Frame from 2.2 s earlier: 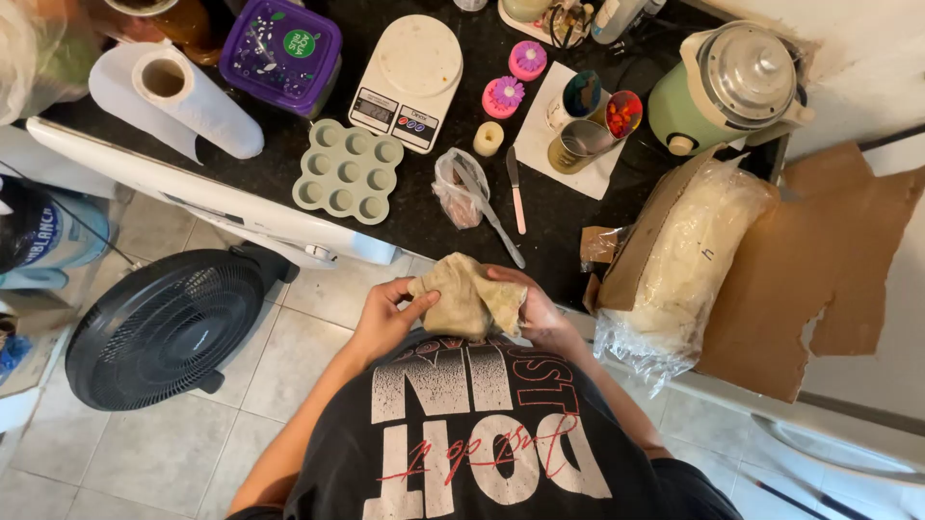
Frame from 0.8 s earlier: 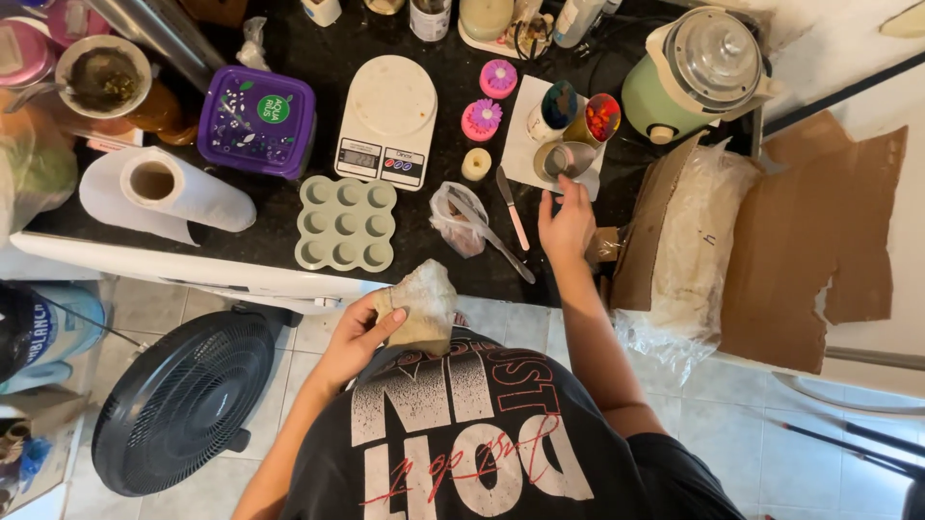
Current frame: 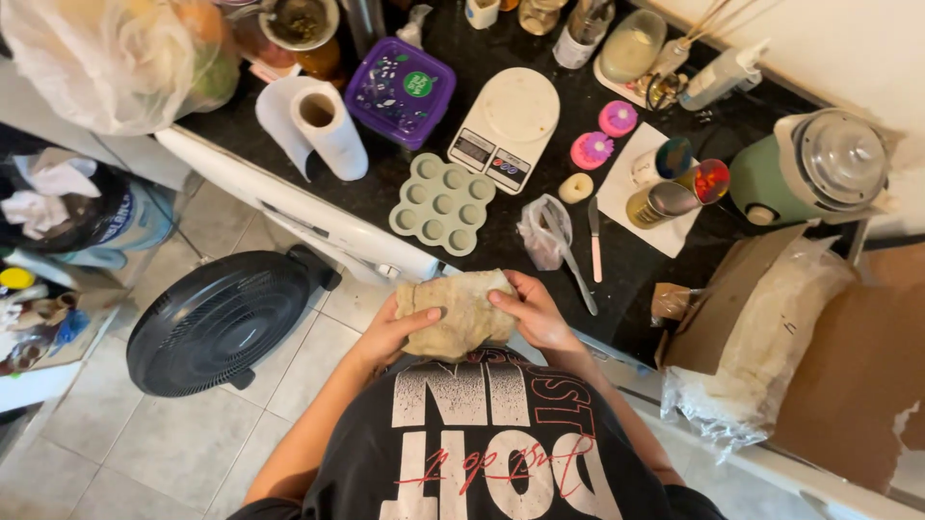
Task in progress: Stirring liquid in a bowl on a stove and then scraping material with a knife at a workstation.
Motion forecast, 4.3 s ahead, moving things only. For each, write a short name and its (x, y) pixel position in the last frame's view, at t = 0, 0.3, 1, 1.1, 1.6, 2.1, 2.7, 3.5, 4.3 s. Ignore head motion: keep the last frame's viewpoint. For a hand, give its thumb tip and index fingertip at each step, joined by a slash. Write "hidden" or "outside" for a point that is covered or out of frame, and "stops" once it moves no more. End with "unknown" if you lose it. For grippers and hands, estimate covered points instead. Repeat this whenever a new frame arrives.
beige cloth rag: (454, 313) (418, 344) outside outside outside (336, 488) outside outside outside
pink-handled table knife: (594, 240) (594, 240) (594, 240) (594, 240) (590, 236) (599, 222) (124, 430) outside outside
left hand: (452, 310)/(448, 289) (409, 338)/(411, 330) outside outside outside/(288, 517) (315, 495)/(318, 478) outside outside outside
right hand: (488, 294)/(485, 279) (436, 325)/(435, 312) (373, 411)/(367, 403) (391, 357)/(391, 351) (588, 261)/(600, 261) (592, 257)/(597, 260) (129, 477)/(139, 463) outside outside

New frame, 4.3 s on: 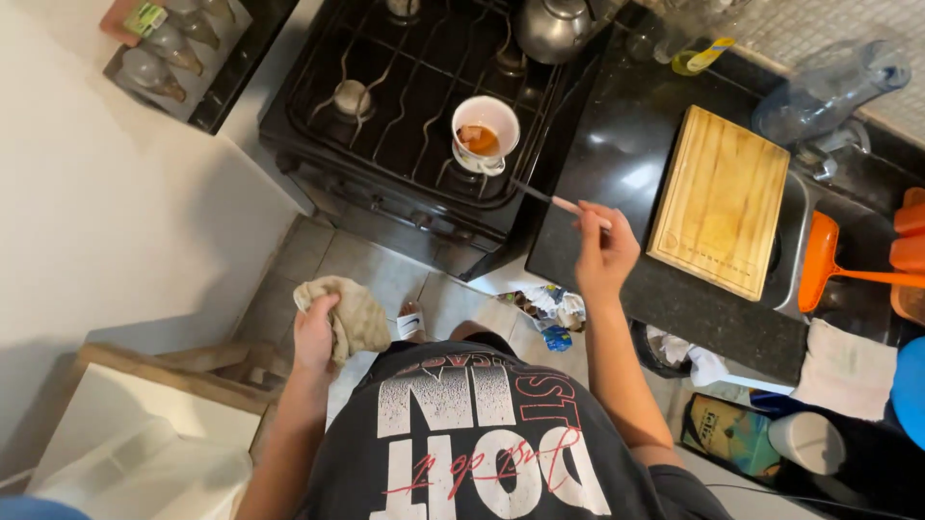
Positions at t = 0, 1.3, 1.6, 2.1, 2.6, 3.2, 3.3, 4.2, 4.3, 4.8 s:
beige cloth rag: (347, 315) (355, 266) stops
pink-handled table knife: (558, 202) (497, 104) (494, 119) (489, 110) (496, 108) (484, 116) (492, 120) (491, 113) (496, 116) (497, 125)
left hand: (336, 300)/(335, 289) (341, 255)/(334, 249) (344, 256)/(337, 249) (344, 256)/(339, 249) (348, 254)/(342, 248) (351, 253)/(347, 246) (348, 254)/(343, 248) (349, 258)/(344, 249) (350, 252)/(345, 243) (350, 250)/(347, 245)
right hand: (586, 209)/(579, 206) (501, 93)/(501, 98) (493, 107)/(493, 111) (488, 100)/(491, 103) (500, 96)/(498, 98) (488, 112)/(486, 111) (494, 112)/(493, 112) (497, 105)/(496, 105) (500, 106)/(497, 106) (501, 111)/(502, 113)

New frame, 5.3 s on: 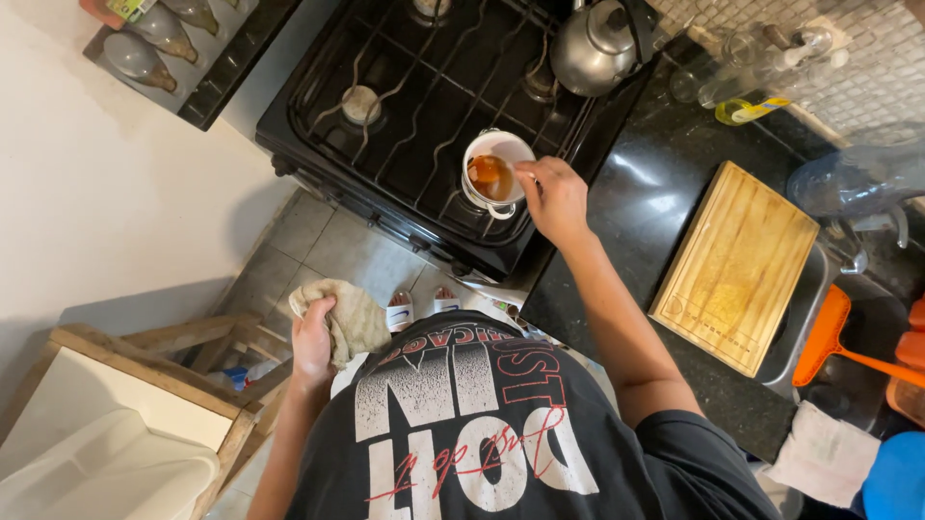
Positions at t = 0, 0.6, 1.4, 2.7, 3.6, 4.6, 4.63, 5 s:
beige cloth rag: (344, 316) (346, 316) (349, 314) (354, 319) (500, 241) (394, 301) stops
pink-handled table knife: (512, 169) (518, 173) (522, 188) (521, 174) (529, 196) (511, 180) (509, 183) (514, 189)
left hand: (336, 303)/(334, 290) (338, 299)/(336, 290) (345, 300)/(344, 289) (348, 304)/(348, 293) (491, 220)/(497, 222) (375, 301)/(372, 299) (376, 300)/(373, 297) (377, 296)/(373, 290)
right hand: (517, 172)/(516, 170) (523, 176)/(520, 171) (529, 187)/(529, 186) (527, 184)/(527, 183) (532, 199)/(535, 195) (518, 186)/(518, 184) stops

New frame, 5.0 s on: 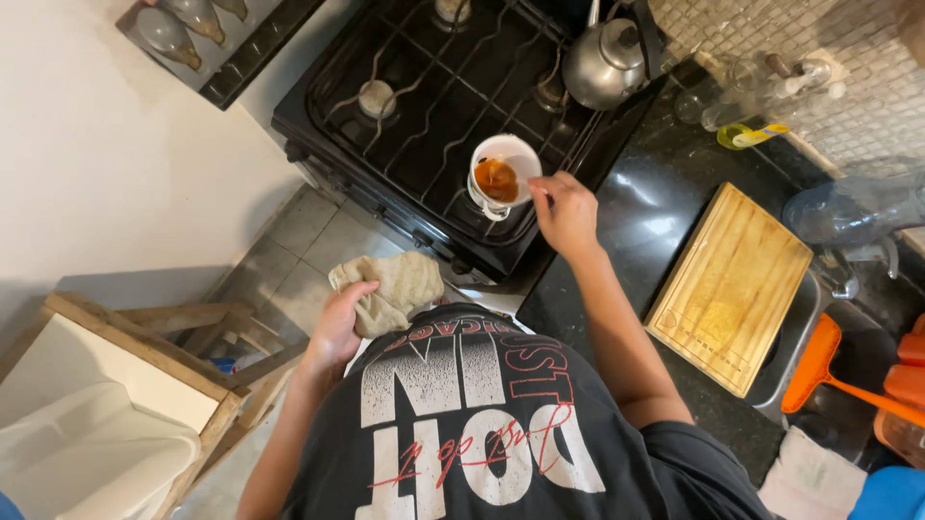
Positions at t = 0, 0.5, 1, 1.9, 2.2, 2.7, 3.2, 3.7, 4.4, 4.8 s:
pink-handled table knife: (525, 185) (527, 178) (521, 172) (527, 178) (514, 189) (528, 181) (507, 179) (524, 181) (515, 191) (527, 179)
right hand: (530, 187)/(530, 187) (542, 174)/(541, 174) (523, 174)/(524, 174) (532, 179)/(531, 183) (521, 185)/(523, 185) (529, 181)/(531, 182) (511, 177)/(511, 179) (542, 175)/(541, 174) (528, 184)/(525, 185) (540, 174)/(540, 174)

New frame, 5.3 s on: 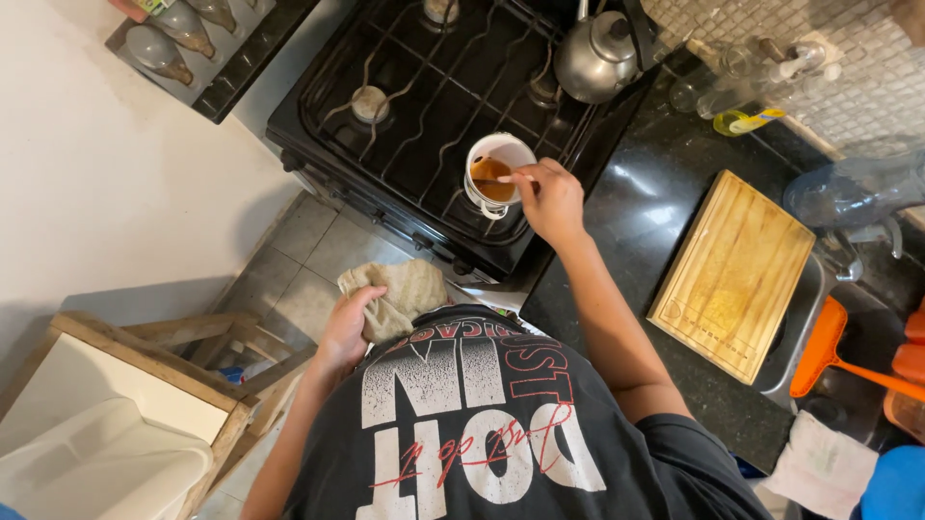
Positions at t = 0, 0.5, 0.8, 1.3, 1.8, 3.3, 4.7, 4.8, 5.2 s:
pink-handled table knife: (503, 179) (528, 176) (518, 167) (504, 187) (519, 180) (514, 180) (505, 181) (503, 166) (517, 161)
right hand: (514, 176)/(514, 176) (535, 172)/(537, 174) (522, 169)/(525, 169) (504, 176)/(508, 181) (523, 177)/(529, 180) (517, 183)/(518, 182) (503, 175)/(503, 175) (505, 164)/(506, 165) (521, 165)/(523, 165)

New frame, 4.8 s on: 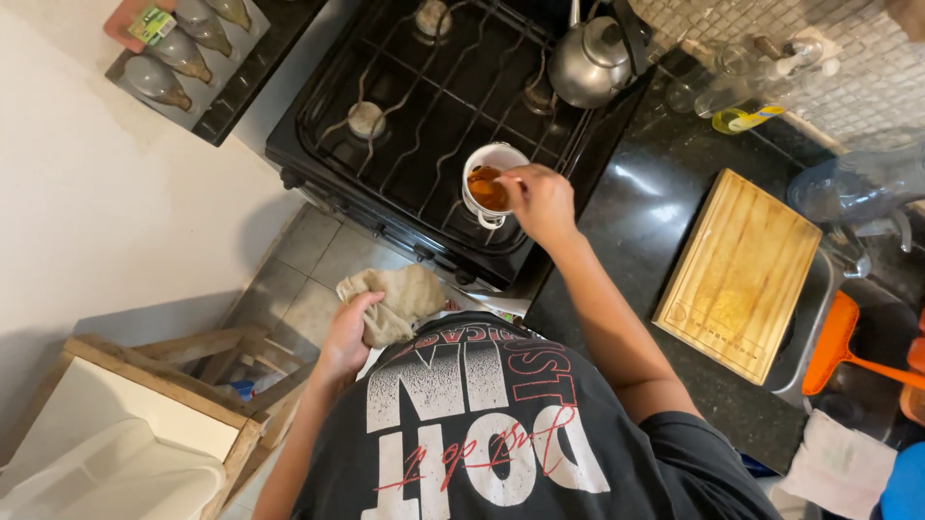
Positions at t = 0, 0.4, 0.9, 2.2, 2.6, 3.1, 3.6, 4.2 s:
pink-handled table knife: (500, 179) (514, 174) (505, 199) (523, 190) (513, 195) (508, 196) (510, 180) (520, 185)
right hand: (501, 178)/(502, 178) (518, 177)/(520, 177) (504, 194)/(504, 193) (527, 187)/(527, 187) (518, 189)/(517, 191) (508, 190)/(511, 190) (514, 177)/(516, 180) (523, 180)/(523, 184)

